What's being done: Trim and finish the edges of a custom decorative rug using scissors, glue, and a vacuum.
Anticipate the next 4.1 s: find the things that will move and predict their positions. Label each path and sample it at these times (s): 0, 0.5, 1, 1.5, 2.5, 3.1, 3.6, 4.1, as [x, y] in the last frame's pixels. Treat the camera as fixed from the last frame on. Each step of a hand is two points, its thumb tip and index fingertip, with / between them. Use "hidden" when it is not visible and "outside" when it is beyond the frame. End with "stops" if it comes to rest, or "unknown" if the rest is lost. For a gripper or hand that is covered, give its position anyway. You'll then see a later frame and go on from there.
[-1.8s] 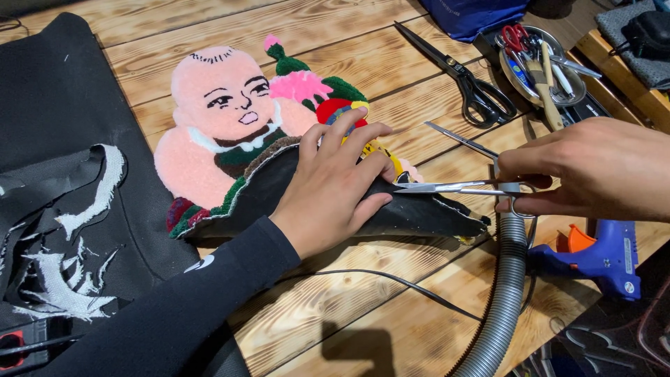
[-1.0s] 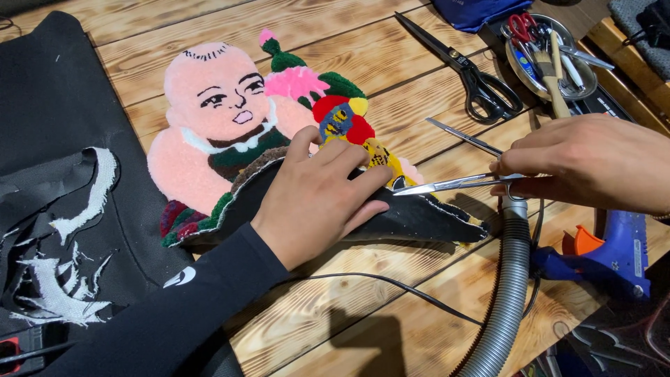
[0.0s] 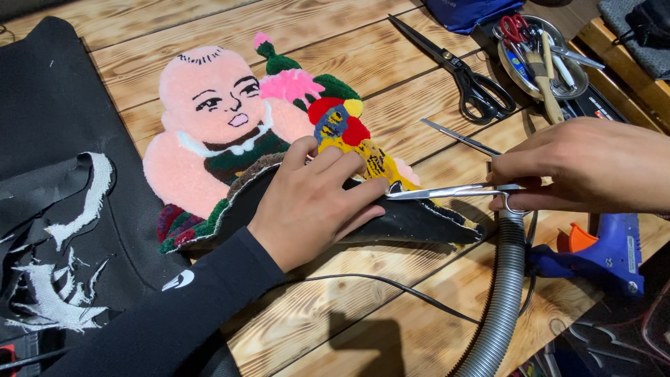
silver scissors: [454, 191] [449, 194] [450, 200] [446, 201] [444, 199] [442, 218] [435, 215] [431, 211]
left hand: [380, 212]/[381, 185] [378, 211]/[366, 179] [378, 209]/[368, 177] [379, 208]/[367, 177] [377, 206]/[363, 175] [375, 201]/[372, 176] [375, 201]/[373, 180] [374, 201]/[367, 176]
right hand: [511, 217]/[503, 191] [498, 221]/[498, 200] [499, 230]/[497, 204] [497, 230]/[503, 209] [491, 227]/[484, 209] [479, 269]/[500, 242] [463, 263]/[483, 238] [465, 252]/[482, 230]

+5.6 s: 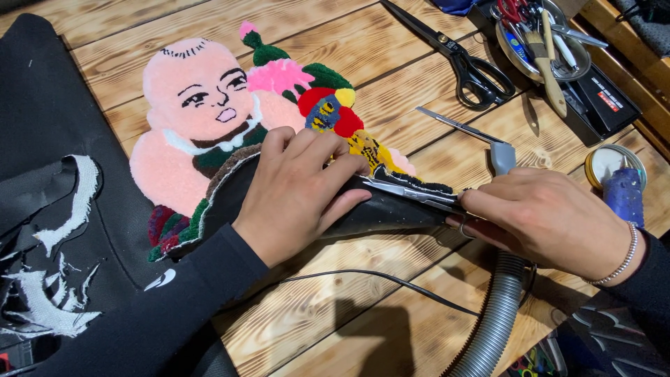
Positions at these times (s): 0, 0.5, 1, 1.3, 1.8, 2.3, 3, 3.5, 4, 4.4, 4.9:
silver scissors: [421, 196] [423, 195] [418, 186] [414, 193] [416, 204] [419, 197] [414, 190] [416, 193] [410, 187] stops
left hand: [368, 197]/[361, 168] [366, 196]/[357, 166] [357, 197]/[353, 159] [319, 216]/[350, 167] [327, 223]/[347, 187] [329, 218]/[345, 182] [327, 216]/[344, 180] [331, 215]/[348, 180] [327, 212]/[348, 176] [324, 203]/[344, 169] [324, 202]/[345, 167]
right hand: [467, 231]/[479, 212] [474, 227]/[478, 207] [472, 219]/[470, 201] [468, 223]/[469, 206] [473, 225]/[454, 203] [468, 220]/[473, 201] [458, 212]/[457, 194] [456, 222]/[467, 201] [445, 215]/[457, 192] [450, 205]/[451, 185] [447, 212]/[454, 186]

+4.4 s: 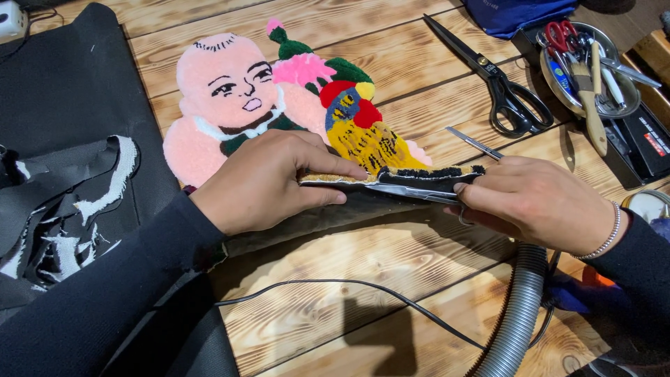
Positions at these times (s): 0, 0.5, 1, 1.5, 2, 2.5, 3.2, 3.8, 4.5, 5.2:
left hand: [340, 203]/[364, 172] [341, 201]/[364, 171] [341, 198]/[364, 167] [341, 197]/[364, 166] [340, 194]/[362, 164] [340, 195]/[363, 165] [343, 189]/[361, 166] [342, 188]/[361, 165] [343, 191]/[352, 165] [344, 195]/[352, 173]
right hand: [468, 222]/[470, 202] [464, 228]/[473, 202] [461, 220]/[470, 198] [462, 217]/[470, 195] [460, 216]/[468, 195] [458, 220]/[472, 197] [452, 217]/[469, 195] [452, 222]/[466, 201] [447, 224]/[465, 201] [457, 228]/[464, 208]

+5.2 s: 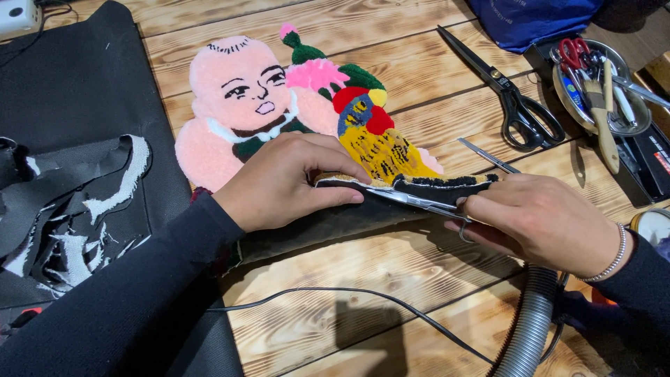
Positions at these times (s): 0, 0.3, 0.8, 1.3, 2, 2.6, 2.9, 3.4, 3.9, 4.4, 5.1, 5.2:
right hand: [467, 238]/[474, 218] [463, 234]/[466, 211] [458, 237]/[478, 214] [453, 234]/[470, 212] [462, 230]/[468, 209] [462, 231]/[467, 208] [461, 232]/[475, 213] [459, 236]/[481, 216] [451, 237]/[476, 219] [459, 234]/[467, 213] [440, 237]/[462, 218] [437, 238]/[457, 220]

